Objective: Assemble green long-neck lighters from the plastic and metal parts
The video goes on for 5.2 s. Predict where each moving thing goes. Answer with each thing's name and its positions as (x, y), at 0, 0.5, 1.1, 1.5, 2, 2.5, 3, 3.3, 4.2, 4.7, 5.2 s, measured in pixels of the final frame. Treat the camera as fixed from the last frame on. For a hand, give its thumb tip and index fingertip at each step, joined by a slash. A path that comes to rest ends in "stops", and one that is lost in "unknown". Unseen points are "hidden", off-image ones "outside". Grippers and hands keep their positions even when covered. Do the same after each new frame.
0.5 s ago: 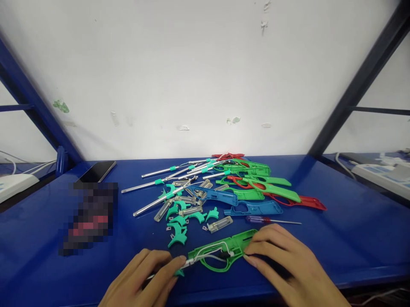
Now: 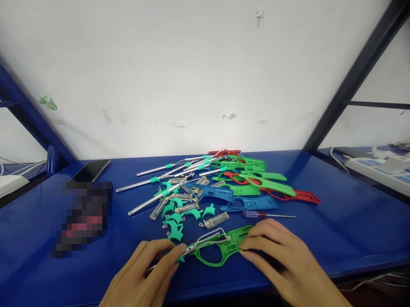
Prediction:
metal lighter neck with wires: hidden (158, 262) (154, 259) (142, 266) (147, 263) stops
right hand: (244, 252)/(239, 253) (245, 253)/(240, 254) (245, 252)/(241, 254) (244, 251)/(240, 253) (222, 238)/(219, 238) (222, 227)/(222, 236) (223, 229)/(218, 230) (224, 230)/(219, 232) (219, 239)/(211, 228) (220, 239)/(214, 232) (220, 240)/(214, 236)

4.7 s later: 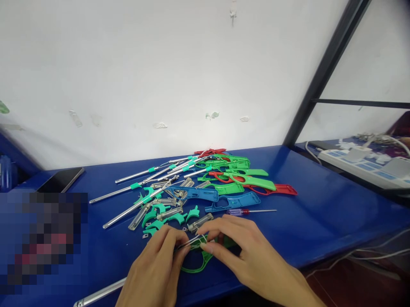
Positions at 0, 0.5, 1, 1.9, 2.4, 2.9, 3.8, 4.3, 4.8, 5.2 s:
metal lighter neck with wires: (122, 283) (122, 284) (121, 285) (107, 294) (163, 265) (90, 303) (118, 286) (119, 286) (115, 287) (118, 284)
teal plastic trigger: (192, 213) (192, 213) (192, 213) (194, 209) (182, 258) (186, 256) (193, 256) (194, 257) (195, 258) (197, 260)
left hand: (184, 243)/(186, 248) (182, 245)/(190, 240) (184, 249)/(192, 238) (180, 209)/(183, 213) (170, 253)/(167, 247) (176, 260)/(174, 253) (180, 270)/(183, 252) (179, 267)/(186, 252) unknown
right hand: (202, 244)/(195, 237) (202, 245)/(196, 242) (204, 242)/(199, 242) (203, 246)/(200, 247) (205, 246)/(196, 243) (204, 247)/(203, 244) (205, 251)/(203, 250) (203, 257)/(202, 250) (204, 261)/(204, 249) (205, 261)/(208, 252)

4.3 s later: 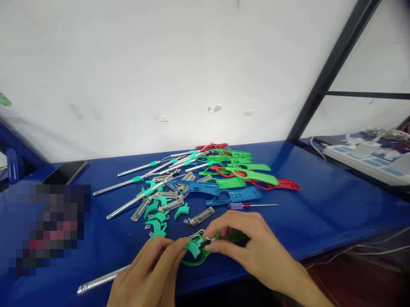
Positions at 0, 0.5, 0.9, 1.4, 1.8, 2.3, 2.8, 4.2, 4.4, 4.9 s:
green lighter casing half: (205, 249) (205, 249) (205, 250) (208, 257) (208, 257) (209, 254) (208, 255) (211, 253) (211, 253) (207, 249)
metal lighter neck with wires: (122, 272) (118, 273) (121, 271) (124, 272) (123, 272) (124, 271) (124, 271) (124, 272) (123, 273) (117, 280)
teal plastic trigger: (194, 247) (196, 249) (197, 250) (200, 250) (202, 250) (202, 251) (202, 252) (202, 251) (202, 252) (200, 249)
right hand: (203, 247)/(203, 241) (204, 252)/(205, 240) (205, 252)/(209, 243) (205, 248)/(212, 245) (210, 249)/(215, 249) (210, 255)/(213, 255) (212, 253)/(212, 252) (217, 241)/(217, 249) (219, 239)/(215, 248) (216, 226)/(212, 237)

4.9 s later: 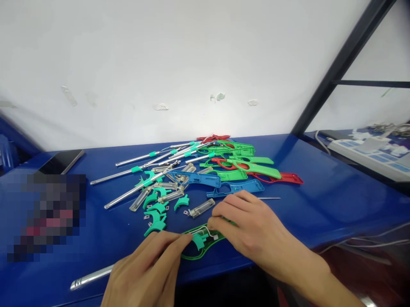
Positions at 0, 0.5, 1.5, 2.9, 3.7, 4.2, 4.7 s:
metal lighter neck with wires: (113, 269) (119, 259) (121, 256) (122, 256) (109, 260) (122, 257) (120, 258)
left hand: (176, 247)/(192, 239) (168, 247)/(191, 233) (170, 247)/(192, 231) (177, 254)/(190, 228) (172, 244)/(184, 229) (177, 259)/(199, 238) (178, 259)/(200, 239)
right hand: (216, 218)/(212, 229) (210, 207)/(206, 216) (215, 246)/(213, 244) (214, 247)/(209, 232) (214, 250)/(195, 240) (215, 250)/(200, 225) (214, 250)/(205, 230)

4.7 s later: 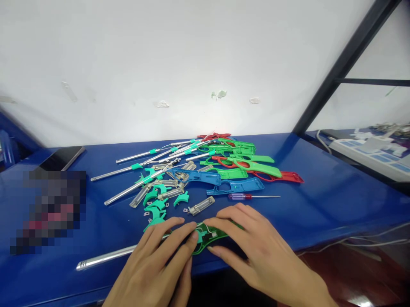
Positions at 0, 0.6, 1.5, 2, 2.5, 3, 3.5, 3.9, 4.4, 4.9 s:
metal lighter neck with wires: (120, 253) (117, 265) (118, 266) (119, 261) (118, 260) (117, 260) (117, 261) (117, 263) (94, 276) (80, 280)
left hand: (177, 255)/(200, 236) (179, 255)/(203, 236) (189, 260)/(203, 239) (178, 256)/(201, 240) (199, 256)/(212, 236) (198, 257)/(211, 243) (195, 250)/(205, 246) (196, 245)/(206, 244) (171, 237)/(201, 232) (172, 204)/(180, 211)
right hand: (213, 247)/(205, 227) (213, 246)/(206, 229) (215, 246)/(212, 239) (216, 244)/(210, 237) (214, 242)/(211, 229) (213, 240)/(213, 229) (214, 241)/(221, 236) (214, 239)/(226, 234) (225, 221)/(227, 223) (202, 210)/(204, 211)

